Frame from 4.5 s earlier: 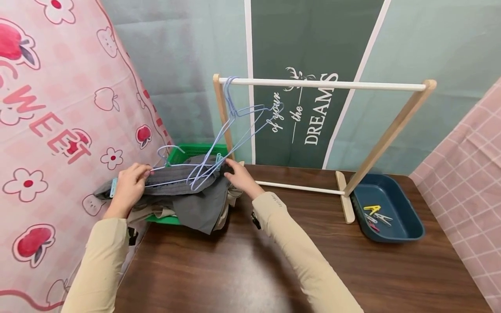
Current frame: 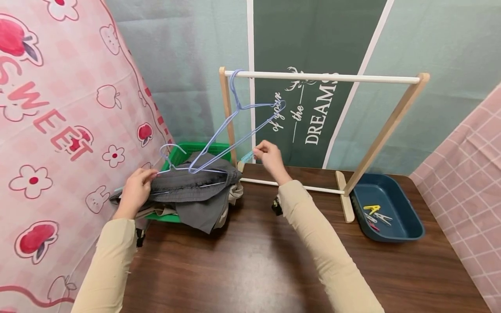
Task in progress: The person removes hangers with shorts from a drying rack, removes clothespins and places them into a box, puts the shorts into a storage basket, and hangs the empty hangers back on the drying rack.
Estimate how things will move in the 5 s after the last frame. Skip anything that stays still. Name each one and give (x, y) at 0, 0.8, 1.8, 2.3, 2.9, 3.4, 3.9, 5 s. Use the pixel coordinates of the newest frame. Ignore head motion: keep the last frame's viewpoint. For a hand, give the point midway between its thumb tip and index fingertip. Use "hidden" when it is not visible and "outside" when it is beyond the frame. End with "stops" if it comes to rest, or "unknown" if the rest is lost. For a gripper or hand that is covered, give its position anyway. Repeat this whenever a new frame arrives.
light teal clothespin: (247, 157) (333, 146) hidden hidden hidden hidden (367, 212) (367, 212)
right hand: (259, 150) (352, 144) (384, 207) (385, 213) (387, 213) (389, 196) (369, 178) (233, 172)

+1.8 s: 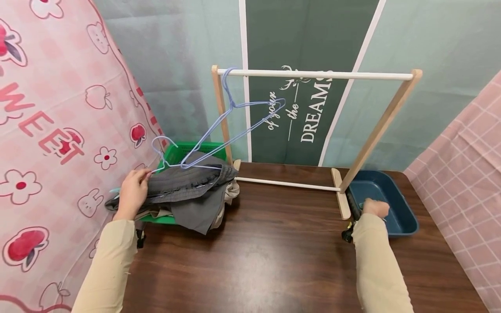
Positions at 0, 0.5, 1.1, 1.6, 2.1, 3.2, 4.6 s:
light blue wire hanger: (172, 173) (171, 173) (172, 174) (172, 174) (172, 174) (174, 175) (190, 167)
light teal clothespin: (114, 190) (115, 191) (115, 191) (115, 191) (114, 191) (118, 188) (136, 164)
left hand: (152, 173) (151, 173) (151, 174) (151, 174) (151, 174) (152, 174) (118, 168)
right hand: (380, 203) (380, 209) (382, 209) (384, 193) (364, 176) (229, 172) (240, 175)

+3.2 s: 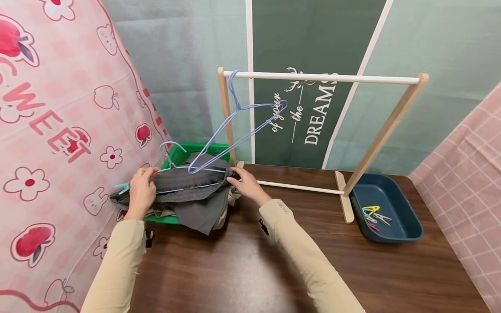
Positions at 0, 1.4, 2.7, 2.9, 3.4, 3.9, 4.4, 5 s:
light blue wire hanger: (179, 175) (194, 167) (207, 163) (210, 163) (224, 162) (231, 162) (236, 163) (208, 163)
light teal clothespin: (124, 187) (142, 163) (154, 154) (157, 151) (169, 148) (178, 147) (184, 153) (208, 139)
left hand: (156, 173) (123, 167) (145, 160) (148, 158) (158, 152) (168, 151) (172, 153) (152, 162)
right hand: (232, 173) (244, 176) (235, 145) (217, 144) (186, 147) (179, 143) (189, 143) (218, 129)

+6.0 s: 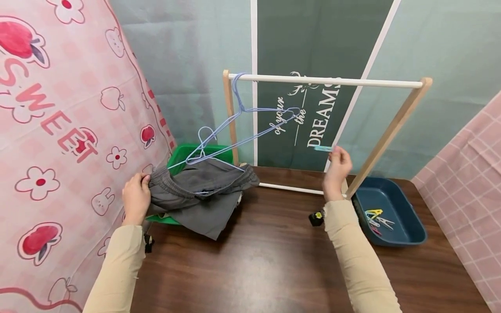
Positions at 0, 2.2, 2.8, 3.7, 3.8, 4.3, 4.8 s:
light blue wire hanger: (202, 168) (199, 168) (200, 168) (201, 169) (201, 170) (201, 172) (192, 176)
light teal clothespin: (323, 149) (367, 212) (373, 218) stops
left hand: (148, 176) (156, 180) (156, 179) (155, 183) (155, 183) (169, 177) (166, 187)
right hand: (342, 145) (382, 217) (374, 186) (255, 171) (252, 172) (253, 171) (256, 168)

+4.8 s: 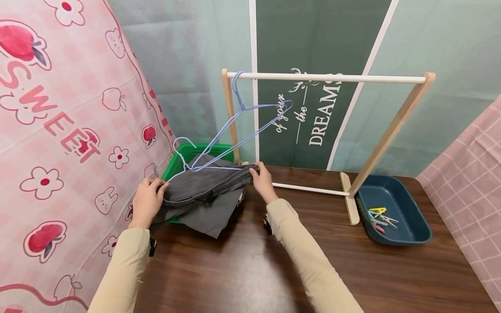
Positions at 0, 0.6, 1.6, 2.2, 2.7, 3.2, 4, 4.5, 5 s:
light blue wire hanger: (193, 175) (189, 174) (187, 171) (188, 176) (186, 176) (186, 177) (178, 172) stops
left hand: (168, 185) (165, 183) (164, 180) (163, 185) (161, 184) (162, 187) (155, 188) stops
right hand: (256, 167) (260, 170) (255, 174) (248, 179) (246, 179) (243, 182) (236, 181) stops

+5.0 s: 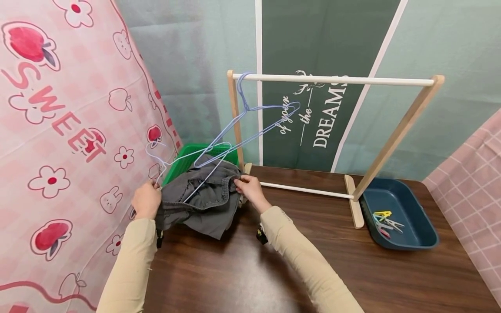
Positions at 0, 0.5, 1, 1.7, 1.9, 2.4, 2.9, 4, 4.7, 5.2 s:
light blue wire hanger: (180, 170) (183, 166) (188, 159) (178, 141) (177, 138) (176, 131) (181, 129) (255, 131) (255, 124) (251, 124)
left hand: (158, 187) (164, 178) (167, 168) (164, 155) (162, 152) (153, 143) (160, 140) (241, 135) (246, 124) (244, 128)
right hand: (239, 181) (240, 176) (274, 165) (385, 137) (403, 136) (398, 135) (397, 136) stops

